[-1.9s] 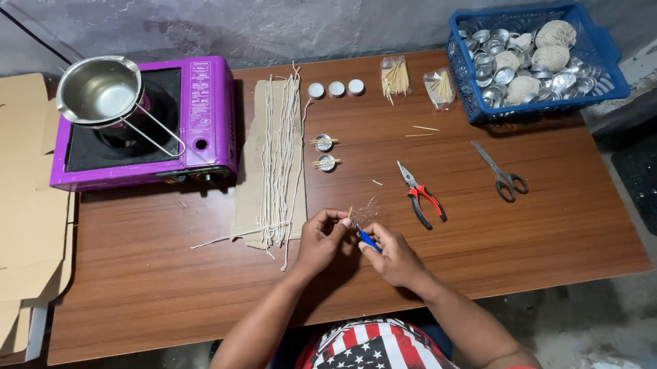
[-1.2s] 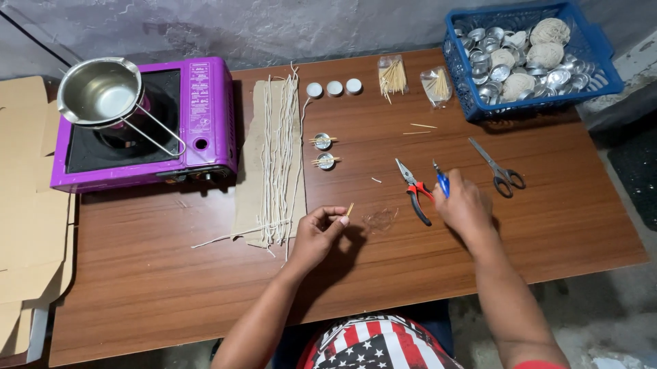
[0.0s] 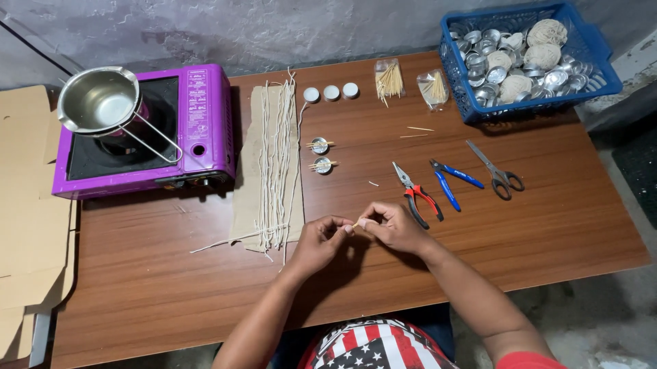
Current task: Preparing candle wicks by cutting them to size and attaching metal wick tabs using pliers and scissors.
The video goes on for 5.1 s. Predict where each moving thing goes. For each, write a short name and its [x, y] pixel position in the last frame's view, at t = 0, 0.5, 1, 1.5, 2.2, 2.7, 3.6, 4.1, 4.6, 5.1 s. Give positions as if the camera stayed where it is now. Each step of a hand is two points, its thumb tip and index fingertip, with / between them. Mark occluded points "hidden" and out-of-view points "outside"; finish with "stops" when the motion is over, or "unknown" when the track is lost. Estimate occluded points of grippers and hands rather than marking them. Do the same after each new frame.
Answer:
red and black needle-nose pliers: [413, 192] [413, 192] [413, 192] [413, 192] [414, 190] [425, 184] [374, 239] stops
wire-bound pair of toothpicks: [354, 225] [355, 221] [355, 222] [354, 220] [351, 216] [350, 218] [345, 213] [344, 212] [345, 212] [346, 227]
left hand: [352, 228]/[355, 225] [350, 234]/[353, 227] [353, 233]/[355, 227] [348, 227]/[350, 222] [350, 226]/[350, 220] [349, 226]/[349, 220] [340, 219]/[340, 215] [340, 220]/[338, 217] [344, 222]/[341, 216] [345, 233]/[347, 231]
right hand: [362, 227]/[360, 227] [364, 223]/[362, 224] [363, 222]/[361, 222] [376, 210]/[374, 201] [405, 212]/[424, 195] [424, 197]/[434, 207] [372, 265]/[382, 259] [371, 256]/[382, 257] [374, 253]/[386, 255] [378, 257]/[384, 249]

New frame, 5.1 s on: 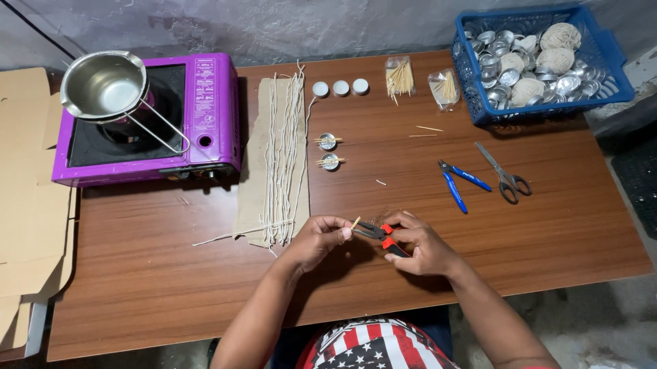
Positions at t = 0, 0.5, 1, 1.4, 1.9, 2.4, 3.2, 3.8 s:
tangle of thin copper wire: [382, 217] [382, 217] [382, 217] [382, 217] [391, 201] [397, 188] stops

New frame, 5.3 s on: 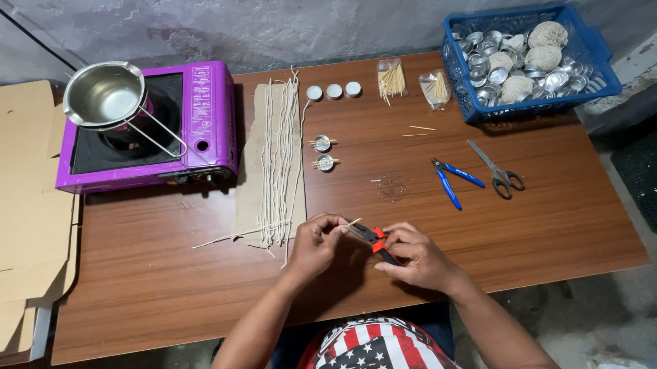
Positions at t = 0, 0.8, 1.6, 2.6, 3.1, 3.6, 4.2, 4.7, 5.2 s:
red and black needle-nose pliers: [378, 241] [377, 242] [378, 246] [378, 244] [379, 247] [378, 247] [378, 247] [380, 246] [385, 255]
wire-bound pair of toothpicks: [350, 224] [351, 226] [352, 227] [350, 227] [351, 228] [352, 228] [351, 227] [352, 230] [355, 255]
left hand: [347, 227]/[347, 227] [348, 230]/[346, 229] [348, 231]/[347, 230] [347, 232]/[347, 231] [348, 232]/[347, 232] [348, 232]/[346, 232] [347, 232]/[345, 231] [348, 235]/[347, 234] [354, 262]/[353, 259]
right hand: [376, 265]/[392, 261] [376, 266]/[393, 264] [377, 267]/[396, 269] [375, 270]/[392, 267] [378, 265]/[397, 268] [378, 267]/[397, 268] [377, 267]/[395, 269] [378, 266]/[396, 268] [388, 279]/[404, 271]

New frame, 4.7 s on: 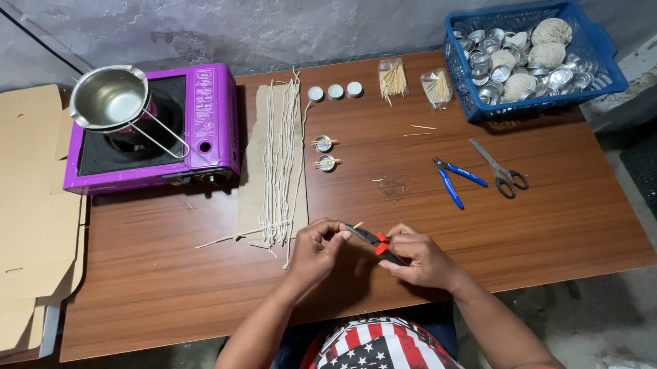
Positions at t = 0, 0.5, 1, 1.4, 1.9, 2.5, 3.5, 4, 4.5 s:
red and black needle-nose pliers: [382, 244] [387, 252] [389, 257] [386, 257] [385, 260] [384, 263] [378, 262] stops
wire-bound pair of toothpicks: [354, 228] [357, 253] [358, 258] [357, 254] [356, 261] [355, 263] [352, 263] stops
left hand: [350, 233]/[348, 232] [356, 260]/[355, 257] [355, 264]/[356, 262] [359, 263]/[358, 261] [357, 267]/[357, 267] [358, 272]/[357, 269] [352, 270]/[351, 269] stops
right hand: [380, 264]/[398, 266] [390, 277]/[406, 268] [394, 276]/[407, 272] [391, 281]/[406, 274] [390, 282]/[400, 273] [389, 286]/[406, 278] [386, 292]/[405, 278] [386, 288]/[405, 280] [382, 288]/[398, 278]

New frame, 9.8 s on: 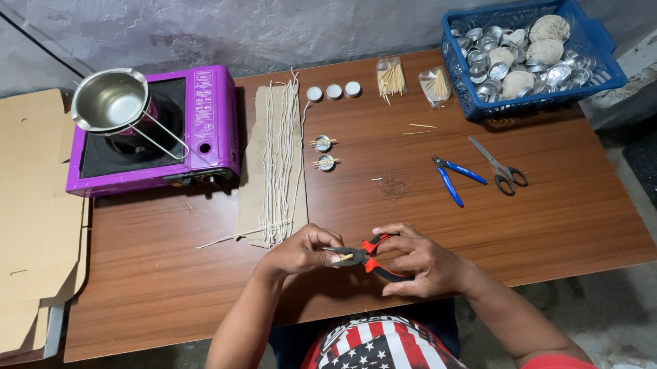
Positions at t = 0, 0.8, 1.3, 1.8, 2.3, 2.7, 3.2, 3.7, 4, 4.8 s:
red and black needle-nose pliers: [368, 256] [368, 257] [367, 256] [368, 258] [369, 247] [372, 247] [373, 246] [376, 247] [401, 220] [440, 183]
wire-bound pair of toothpicks: [343, 257] [344, 257] [342, 255] [343, 257] [349, 232] [348, 236] [350, 234] [351, 234] [341, 228] [336, 219]
left hand: [342, 263]/[341, 264] [342, 264]/[341, 264] [341, 261]/[341, 261] [342, 262]/[342, 262] [343, 236]/[341, 238] [342, 239]/[346, 238] [343, 238]/[341, 242] [348, 238]/[344, 241] [336, 234]/[338, 234] [330, 225]/[332, 219]
right hand: [381, 294]/[389, 276] [380, 285]/[389, 275] [381, 292]/[388, 276] [377, 292]/[387, 279] [374, 284]/[379, 269] [378, 292]/[387, 275] [377, 280]/[392, 272] [377, 279]/[390, 273] [398, 249]/[413, 248] [431, 201]/[450, 204]

